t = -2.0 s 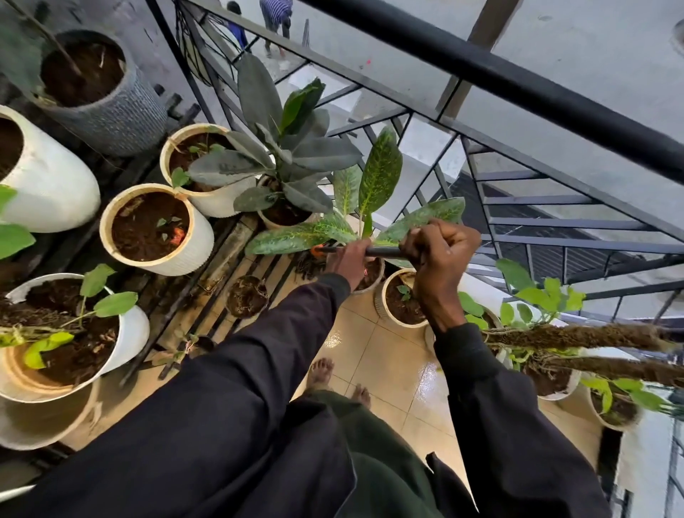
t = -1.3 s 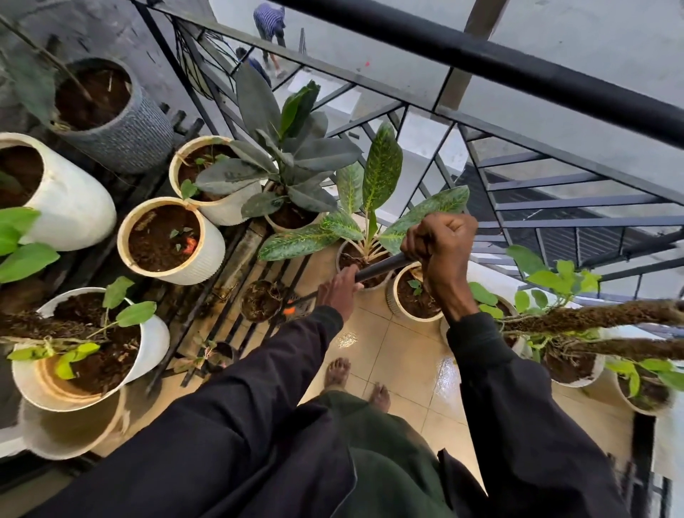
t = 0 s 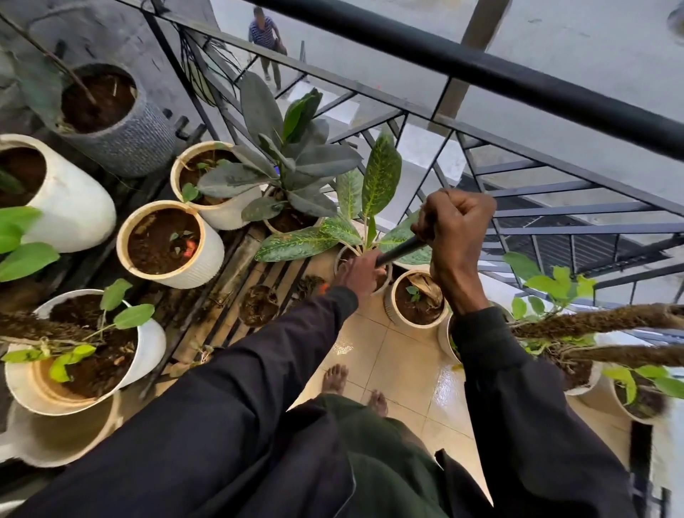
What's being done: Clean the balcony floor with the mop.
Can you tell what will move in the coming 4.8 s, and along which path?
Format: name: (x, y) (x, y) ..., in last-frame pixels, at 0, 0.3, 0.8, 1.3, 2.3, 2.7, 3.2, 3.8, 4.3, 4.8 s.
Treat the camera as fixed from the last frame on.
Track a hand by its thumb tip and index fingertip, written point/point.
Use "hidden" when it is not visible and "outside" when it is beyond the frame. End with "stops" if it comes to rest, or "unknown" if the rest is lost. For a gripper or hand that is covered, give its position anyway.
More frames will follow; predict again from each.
mop with grey handle and orange fittings: (382, 258) (381, 252) (348, 300) (347, 314) (342, 323) (347, 282) (358, 238) (347, 252) (319, 354) (271, 508)
left hand: (380, 269)/(381, 260) (372, 258)/(378, 252) (345, 305)/(346, 294) (344, 313)/(344, 305) (336, 328)/(337, 320) (339, 285)/(347, 281) (352, 250)/(361, 239) (347, 263)/(350, 251) (322, 343)/(314, 324) (277, 478)/(260, 451)
right hand: (423, 199)/(422, 221) (423, 223)/(425, 246) (399, 250)/(401, 267) (400, 268)/(402, 295) (392, 265)/(400, 282) (395, 246)/(393, 265) (384, 206)/(384, 228) (371, 201)/(373, 218) (333, 316)/(351, 341) outside

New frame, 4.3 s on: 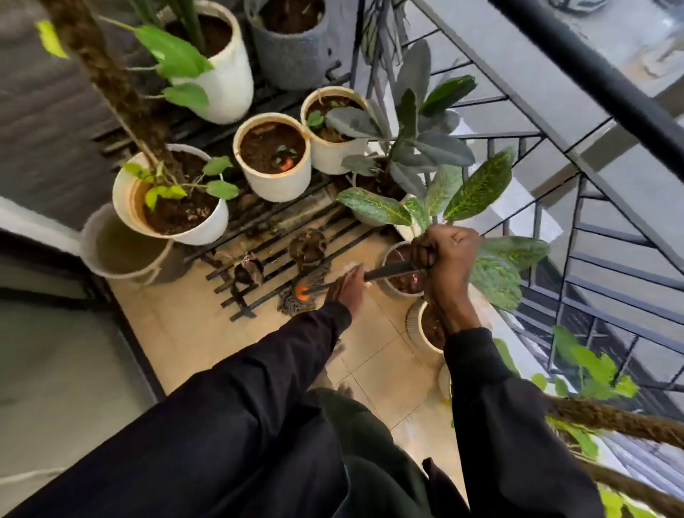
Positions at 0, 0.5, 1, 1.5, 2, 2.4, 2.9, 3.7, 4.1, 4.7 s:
mop with grey handle and orange fittings: (368, 277) (270, 364) (150, 349) (123, 351) (149, 350) (183, 355) (220, 381) (310, 422) (308, 366) (301, 321)
left hand: (363, 283)/(365, 265) (273, 360)/(271, 333) (170, 350)/(181, 326) (170, 342)/(176, 322) (205, 342)/(210, 324) (234, 346)/(239, 333) (263, 361)/(263, 353) (305, 379)/(315, 376) (308, 346)/(317, 346) (306, 318)/(314, 313)
right hand: (415, 234)/(424, 253) (272, 335)/(274, 331) (94, 360)/(129, 341) (49, 324)/(61, 357) (57, 311)/(42, 351) (146, 331)/(113, 377) (208, 376)/(177, 433) (381, 476)/outside (376, 405)/(362, 450) (384, 337)/(375, 363)

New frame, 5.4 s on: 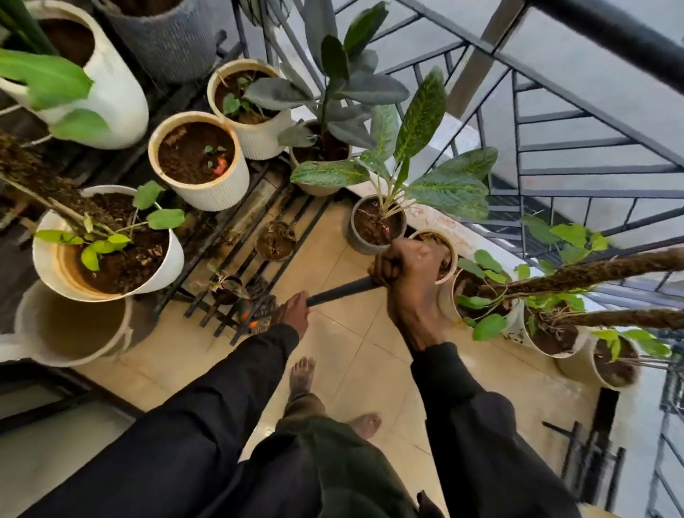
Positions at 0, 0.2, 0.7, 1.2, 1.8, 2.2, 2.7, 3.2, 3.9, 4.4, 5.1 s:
mop with grey handle and orange fittings: (312, 300) (321, 292) (347, 261) (302, 306) (297, 414) (214, 454) (142, 469) (179, 473) (310, 513) outside outside
left hand: (306, 306)/(306, 297) (305, 301)/(312, 294) (333, 267)/(341, 261) (296, 312)/(296, 294) (293, 393)/(292, 366) (228, 408)/(230, 392) (174, 424)/(183, 419) (225, 420)/(223, 406) (310, 427)/(305, 408) outside/(527, 505) outside
right hand: (385, 245)/(390, 265) (392, 236)/(395, 257) (422, 238)/(415, 258) (365, 257)/(369, 279) (313, 397)/(331, 424) outside outside outside outside unknown

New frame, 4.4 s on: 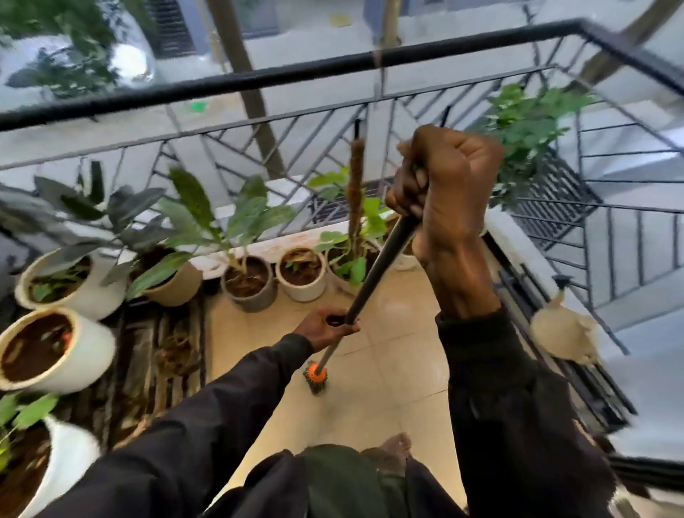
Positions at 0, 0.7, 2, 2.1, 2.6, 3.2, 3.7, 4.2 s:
mop with grey handle and orange fittings: (352, 315) outside outside outside outside outside outside outside
left hand: (356, 332)/(357, 324) (635, 325)/(631, 320) outside outside outside outside outside outside
right hand: (402, 146)/(420, 181) outside outside outside outside outside outside outside

